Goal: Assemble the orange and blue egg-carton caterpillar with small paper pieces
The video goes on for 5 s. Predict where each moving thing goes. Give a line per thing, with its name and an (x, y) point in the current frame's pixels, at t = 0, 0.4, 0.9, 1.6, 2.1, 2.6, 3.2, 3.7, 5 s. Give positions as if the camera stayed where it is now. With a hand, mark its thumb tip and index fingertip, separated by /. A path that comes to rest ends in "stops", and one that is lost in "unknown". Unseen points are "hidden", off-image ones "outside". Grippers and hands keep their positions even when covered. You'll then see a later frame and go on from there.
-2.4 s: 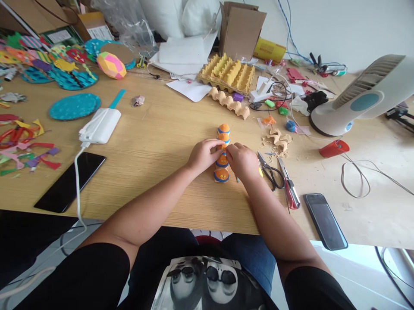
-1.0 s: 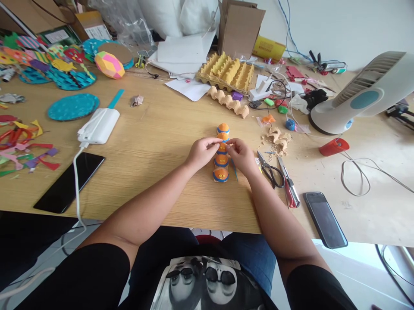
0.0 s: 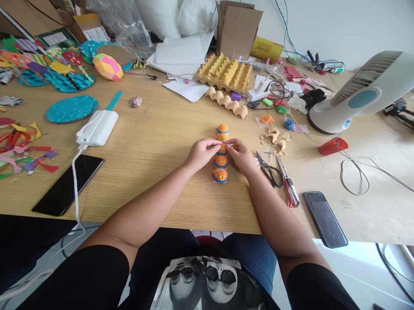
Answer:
left hand: (220, 146)/(222, 143) (220, 145)/(222, 143) (217, 145)/(219, 142) (224, 150)/(227, 145) (227, 153)/(229, 152) (224, 147)/(223, 147) (224, 149)/(224, 148) (217, 141)/(218, 135) (223, 148)/(225, 143)
right hand: (224, 145)/(225, 145) (224, 145)/(224, 145) (231, 147)/(231, 147) (262, 128)/(241, 131) (257, 128)/(231, 128) (227, 146)/(224, 152) (224, 152)/(224, 152) (238, 138)/(241, 150) (227, 147)/(229, 150)

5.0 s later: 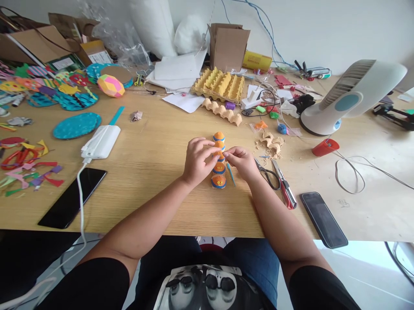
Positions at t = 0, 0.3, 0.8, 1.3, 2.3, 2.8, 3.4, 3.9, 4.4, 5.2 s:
left hand: (219, 154)/(220, 150) (219, 155)/(221, 152) (218, 155)/(221, 151) (218, 154)/(221, 151) (226, 163)/(224, 156) (221, 157)/(220, 157) (221, 158)/(222, 157) (221, 158)/(222, 158) (218, 154)/(218, 156) (223, 159)/(221, 157)
right hand: (223, 154)/(225, 157) (223, 152)/(224, 157) (226, 149)/(225, 149) (235, 143)/(235, 150) (226, 149)/(229, 166) (226, 150)/(223, 160) (223, 154)/(224, 160) (224, 156)/(225, 160) (231, 148)/(234, 153) (224, 156)/(225, 159)

